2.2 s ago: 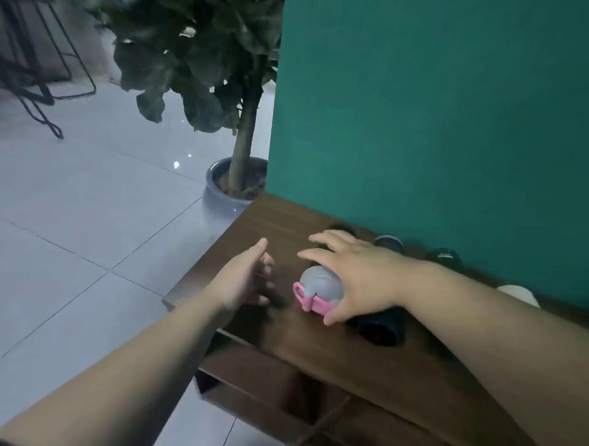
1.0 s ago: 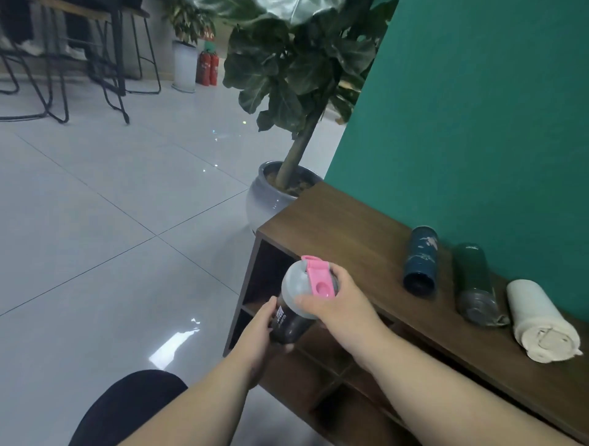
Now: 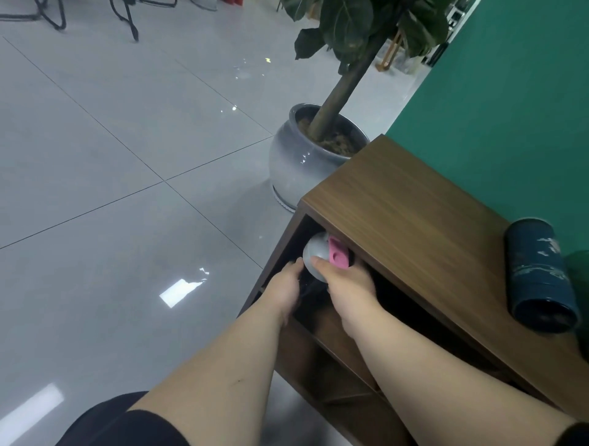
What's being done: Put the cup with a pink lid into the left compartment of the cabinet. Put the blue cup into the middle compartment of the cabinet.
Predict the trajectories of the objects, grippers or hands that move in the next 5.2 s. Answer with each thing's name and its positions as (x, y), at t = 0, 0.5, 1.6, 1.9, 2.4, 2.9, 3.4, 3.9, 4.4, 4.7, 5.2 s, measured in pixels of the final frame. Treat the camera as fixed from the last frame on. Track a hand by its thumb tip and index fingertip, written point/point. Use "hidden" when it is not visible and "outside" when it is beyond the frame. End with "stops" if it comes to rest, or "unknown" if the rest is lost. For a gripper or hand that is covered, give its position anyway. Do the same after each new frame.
blue patterned thermos cup: (539, 274) (539, 274) (558, 269) (549, 265) (536, 370) (397, 365) (389, 330) (388, 324) (387, 330) stops
left hand: (303, 256)/(299, 259) (301, 259)/(298, 263) (383, 334)/(393, 346) (375, 327)/(385, 341) (332, 296)/(373, 320) (356, 335)/(356, 360) (373, 315)/(365, 327) (376, 307)/(366, 312) (374, 329)/(372, 332) (401, 378)/(399, 382) outside
right hand: (313, 258)/(332, 263) (311, 259)/(326, 261) (512, 284)/(583, 270) (526, 297)/(570, 281) outside (386, 388)/(419, 357) (380, 327)/(408, 314) (386, 315)/(400, 317) (381, 372)/(407, 347) (524, 417)/(526, 397) outside

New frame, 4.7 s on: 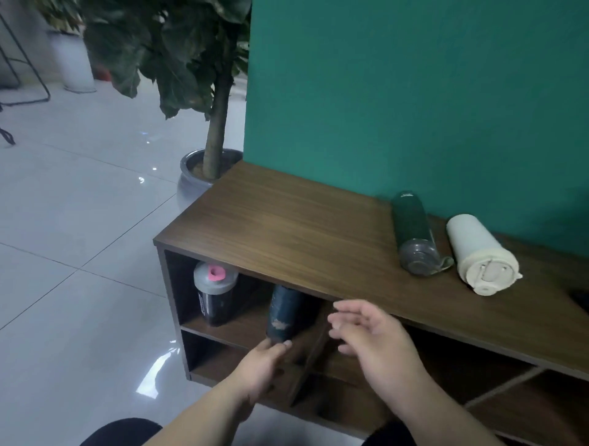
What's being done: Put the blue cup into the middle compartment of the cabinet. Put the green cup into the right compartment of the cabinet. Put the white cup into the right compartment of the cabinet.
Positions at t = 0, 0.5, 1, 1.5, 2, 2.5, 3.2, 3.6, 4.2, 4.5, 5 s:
translucent green cup with strap: (414, 234) (415, 227) (446, 283) (409, 393) (384, 356) (368, 343) (366, 343) (363, 346) (367, 342) stops
white lidded travel cup: (481, 254) (481, 254) (481, 254) (481, 254) (481, 254) (481, 254) (481, 254) (481, 254) (479, 252) (467, 243) (572, 365)
left hand: (288, 342)/(292, 346) (340, 375)/(342, 370) (354, 366)/(363, 371) (374, 381)/(366, 380) (365, 346)/(353, 351) (349, 333)/(348, 337) (353, 328)/(345, 332) (351, 341)/(349, 348) (380, 373)/(384, 379) (400, 378)/(400, 378) (426, 377)/(435, 388)
right hand: (332, 325)/(330, 311) (392, 260)/(422, 227) (484, 304)/(513, 251) (441, 383)/(448, 361) (377, 361)/(407, 338) (363, 333)/(382, 327) (361, 342)/(379, 331) (372, 384)/(377, 361) (478, 280)/(520, 254) (453, 267)/(497, 240) outside

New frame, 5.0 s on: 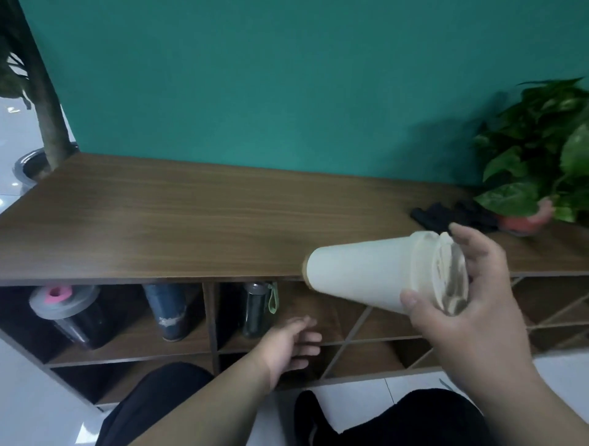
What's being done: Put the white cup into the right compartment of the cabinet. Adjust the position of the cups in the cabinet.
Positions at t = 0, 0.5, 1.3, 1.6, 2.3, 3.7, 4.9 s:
white lidded travel cup: (387, 273) (319, 324) (313, 311) (320, 311) stops
left hand: (305, 321)/(316, 327) (293, 329)/(292, 327) (300, 302)/(303, 299) (305, 299)/(301, 297) (306, 295)/(307, 291) (257, 289)/(252, 281) (232, 312)/(239, 319)
right hand: (407, 304)/(451, 224) (313, 324)/(340, 286) (300, 297)/(316, 284) (314, 313)/(330, 288) (324, 323)/(329, 293) (266, 317)/(259, 295) (233, 362)/(236, 362)

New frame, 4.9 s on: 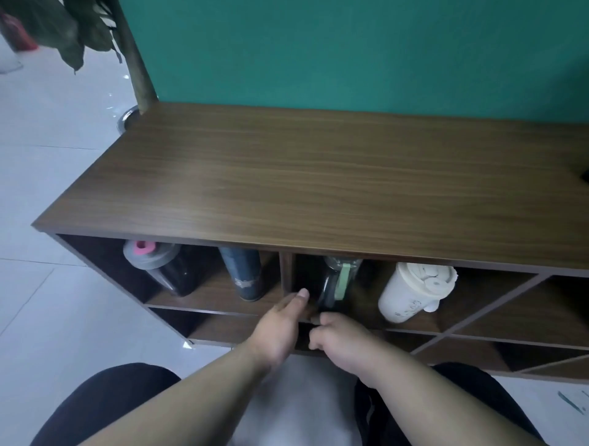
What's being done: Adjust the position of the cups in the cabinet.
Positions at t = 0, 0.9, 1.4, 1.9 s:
shaker cup with gray and pink lid: (162, 266) (162, 266) (169, 262) (172, 259)
blue patterned thermos cup: (243, 271) (238, 265) (232, 263) (232, 263)
left hand: (309, 287)/(316, 293) (207, 245)/(230, 242) (146, 273)/(158, 276) (98, 252)/(133, 256)
right hand: (309, 345)/(312, 345) (225, 286)/(226, 250) (182, 324)/(203, 286) (137, 281)/(150, 248)

